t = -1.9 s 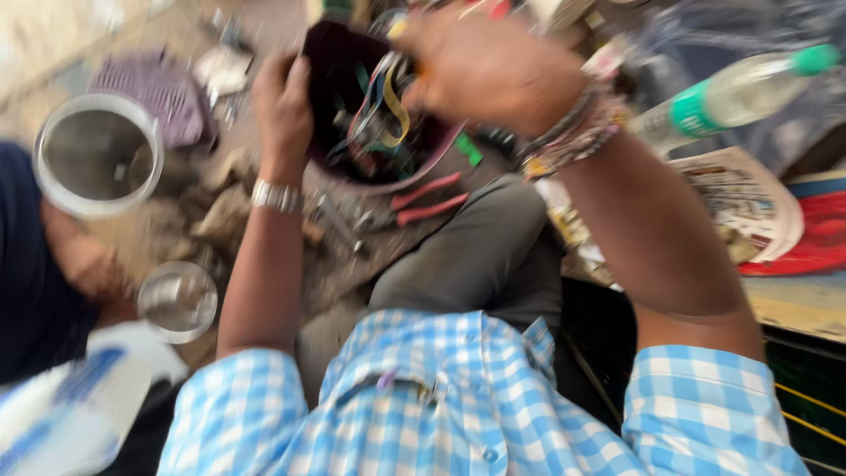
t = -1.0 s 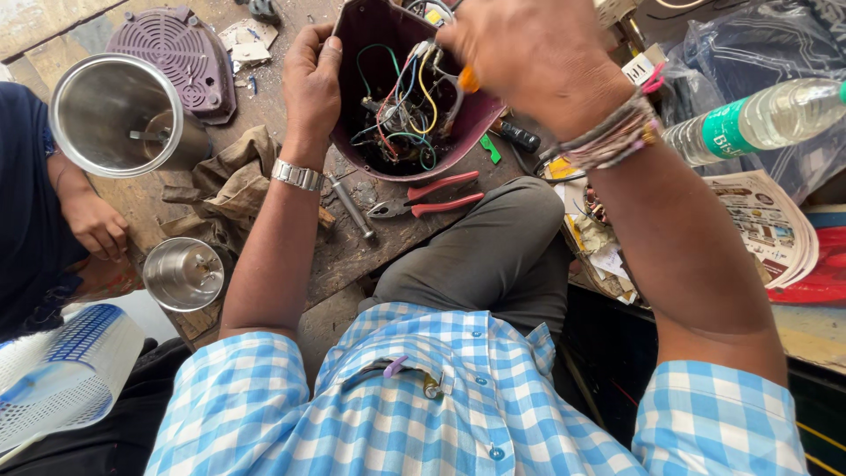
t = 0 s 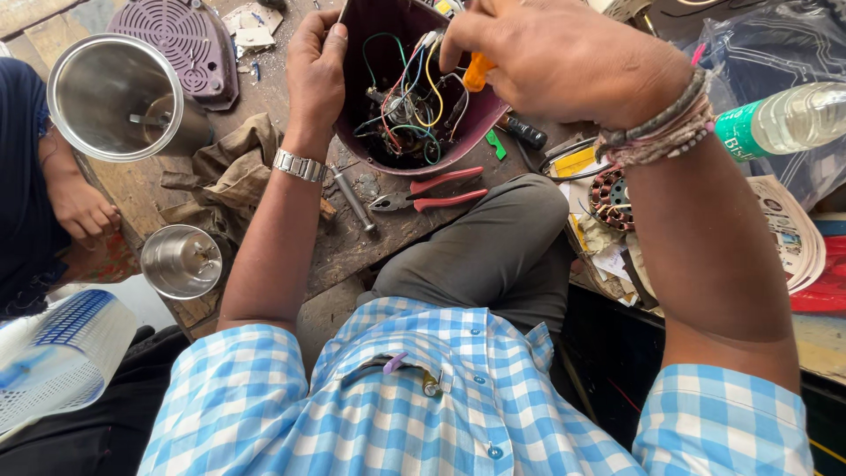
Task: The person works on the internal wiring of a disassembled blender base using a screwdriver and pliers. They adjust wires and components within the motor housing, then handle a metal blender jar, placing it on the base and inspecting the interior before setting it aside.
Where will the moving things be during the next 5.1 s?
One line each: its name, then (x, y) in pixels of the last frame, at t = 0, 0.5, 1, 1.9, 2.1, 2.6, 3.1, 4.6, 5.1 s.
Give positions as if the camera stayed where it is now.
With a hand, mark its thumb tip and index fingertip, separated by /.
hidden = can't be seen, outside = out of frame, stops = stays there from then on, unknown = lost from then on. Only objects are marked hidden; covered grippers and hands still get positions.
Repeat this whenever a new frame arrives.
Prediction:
maroon blender motor housing with wires: (412, 90) (416, 91) (416, 97) (416, 92) (419, 90) (419, 88) (416, 89) (441, 123) (456, 132)
orange-handled screwdriver: (476, 74) (487, 69) (485, 70) (479, 72) (496, 74) (481, 50) (476, 92) (581, 188) (519, 190)
left hand: (341, 23)/(351, 17) (340, 26)/(350, 21) (342, 28)/(348, 28) (342, 26)/(350, 21) (342, 25)/(350, 20) (343, 25)/(349, 20) (343, 23)/(351, 18) (350, 76)/(344, 48) (372, 69)/(375, 66)
right hand: (469, 71)/(455, 42) (467, 47)/(488, 30) unknown

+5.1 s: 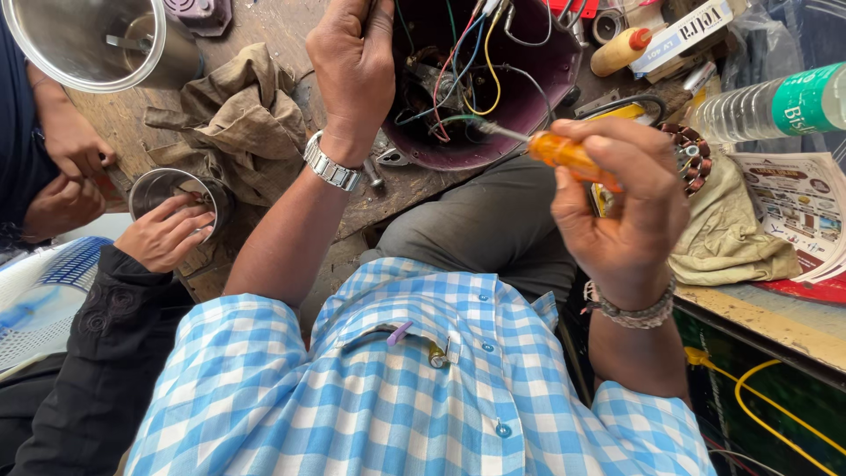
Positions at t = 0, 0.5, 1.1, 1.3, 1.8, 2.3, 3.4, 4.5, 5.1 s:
maroon blender motor housing with wires: (478, 79) (483, 78) (477, 79) (478, 76) (485, 74) (450, 68) (470, 78) stops
orange-handled screwdriver: (555, 149) (488, 169) (508, 158) (455, 149) (484, 122) (600, 138) (584, 126) (471, 155) (458, 152)
left hand: outside (393, 8)/outside (397, 2)/outside (396, 5)/outside (416, 15)/outside outside outside/(402, 8) outside/(392, 34) outside/(393, 37)
right hand: (558, 163)/(596, 141) (494, 183)/(516, 169) (531, 189)/(585, 184) (462, 164)/(475, 149) (499, 141)/(521, 129) (619, 156)/(666, 138) (616, 121)/(665, 98) (475, 168)/(491, 152) (462, 171)/(469, 160)

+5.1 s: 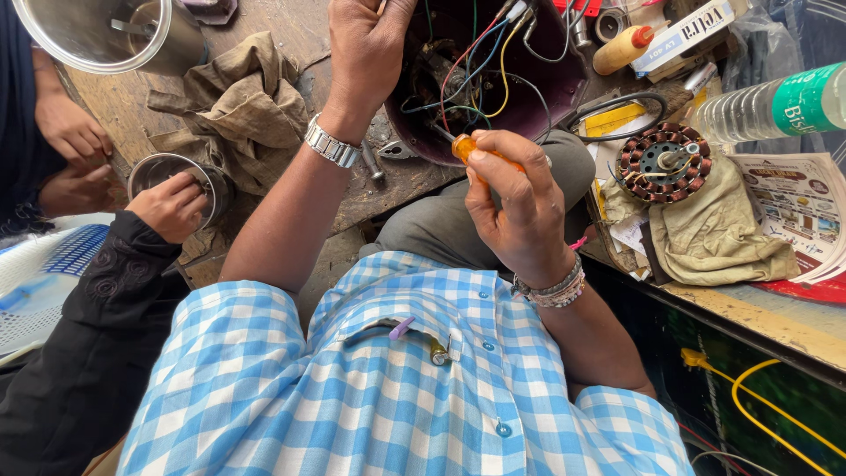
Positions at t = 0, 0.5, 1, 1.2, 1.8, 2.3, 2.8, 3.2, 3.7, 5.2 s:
maroon blender motor housing with wires: (484, 74) (482, 70) (466, 19) outside (456, 38) (451, 22) (451, 27) (455, 28) (458, 24) (422, 23)
orange-handled screwdriver: (467, 148) (462, 139) (449, 92) (443, 69) hidden hidden hidden hidden hidden (425, 54)
right hand: (469, 168)/(478, 157) (463, 157)/(469, 141) (407, 50)/(403, 23) outside (392, 86)/(392, 112) (408, 66)/(398, 94) (394, 83)/(391, 102) (379, 103)/(391, 105) (418, 26)/(424, 58) (414, 61)/(406, 21)

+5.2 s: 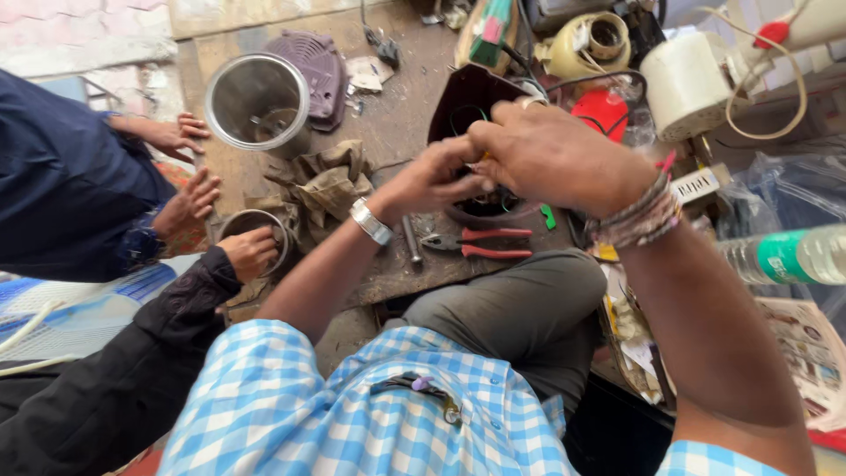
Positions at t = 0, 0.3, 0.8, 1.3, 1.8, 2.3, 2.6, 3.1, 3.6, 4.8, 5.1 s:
orange-handled screwdriver: (486, 159) (476, 144) hidden hidden hidden (483, 161) (483, 158) (483, 154) hidden hidden hidden
left hand: (488, 181)/(494, 163) (489, 171)/(483, 141) (492, 173)/(491, 136) (490, 178)/(481, 151) (481, 177)/(483, 154) (485, 181)/(483, 164) (490, 179)/(485, 143) (492, 181)/(492, 155) (488, 186)/(487, 142) (489, 182)/(486, 146) (502, 183)/(493, 148)
right hand: (478, 162)/(476, 136) (468, 147)/(497, 119) (475, 148)/(488, 121) (474, 149)/(477, 128) (466, 163)/(458, 132) (475, 167)/(473, 133) (470, 156)/(474, 133) (475, 150)/(487, 127) (491, 167)/(489, 145) (479, 154)/(486, 136) (487, 161)/(492, 133)

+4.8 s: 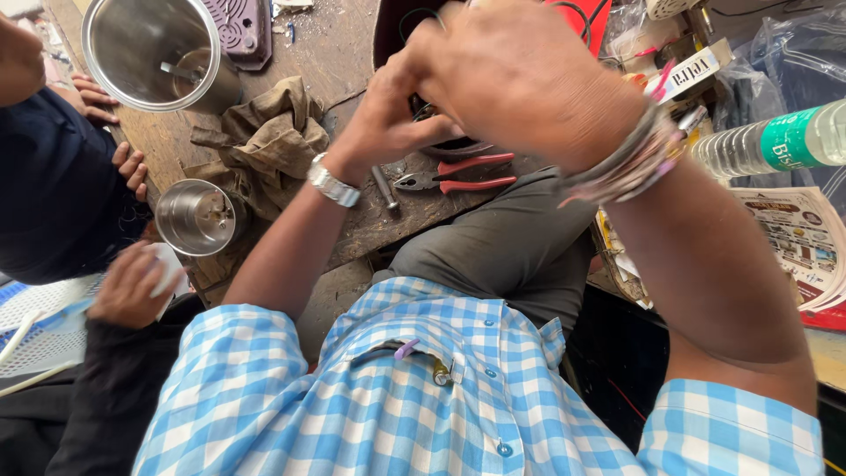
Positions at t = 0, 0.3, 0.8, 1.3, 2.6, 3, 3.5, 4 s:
maroon blender motor housing with wires: (447, 66) (448, 69) (446, 68) (455, 70) (477, 77) stops
orange-handled screwdriver: hidden hidden hidden (439, 83) (670, 68) (678, 85) (705, 121) (664, 156)
left hand: (455, 124)/(445, 79) (470, 122)/(454, 80) (458, 132)/(456, 66) (415, 128)/(440, 32) (530, 57)/(532, 43) (481, 52)/(474, 42) outside unknown
right hand: (435, 93)/(440, 68) (447, 99)/(448, 63) (443, 126)/(431, 93) (440, 111)/(437, 56) (726, 82)/(755, 69) (751, 101)/(782, 89) (765, 156)/(790, 148) (702, 185)/(720, 180)

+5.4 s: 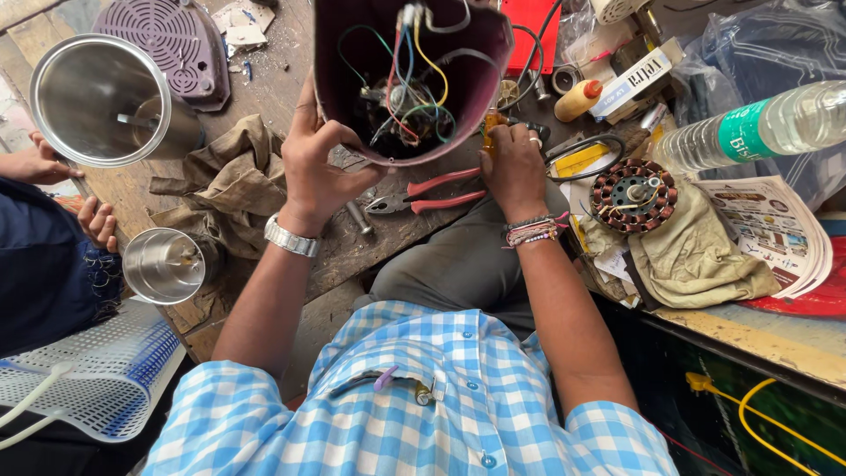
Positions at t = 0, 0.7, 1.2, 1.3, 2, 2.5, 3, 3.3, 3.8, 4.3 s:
maroon blender motor housing with wires: (407, 77) (425, 117) (411, 86) (412, 80) (401, 66) (405, 58) (406, 61) (406, 63) (396, 61) (405, 58)
orange-handled screwdriver: (492, 126) (506, 129) (515, 131) (518, 133) (485, 133) stops
small green-handled screwdriver: hidden hidden (485, 115) (485, 115) (471, 98) (460, 86) (458, 134) (448, 137) (420, 119) hidden
left hand: (388, 154)/(364, 138) (400, 186)/(375, 168) (382, 158)/(363, 134) (386, 149)/(361, 124) (401, 114)/(367, 109) (405, 55)/(371, 36) (420, 50)/(379, 37) (422, 48)/(378, 41) (405, 24)/(368, 17) (416, 39)/(368, 37)
right hand: (481, 155)/(493, 135) (497, 145)/(509, 134) (513, 147)/(516, 138) (515, 147)/(514, 139) (456, 120)/(454, 102) (456, 124)/(454, 112) (451, 135)/(465, 130) (443, 140)/(455, 128) (409, 128)/(415, 111) (407, 126)/(417, 123)

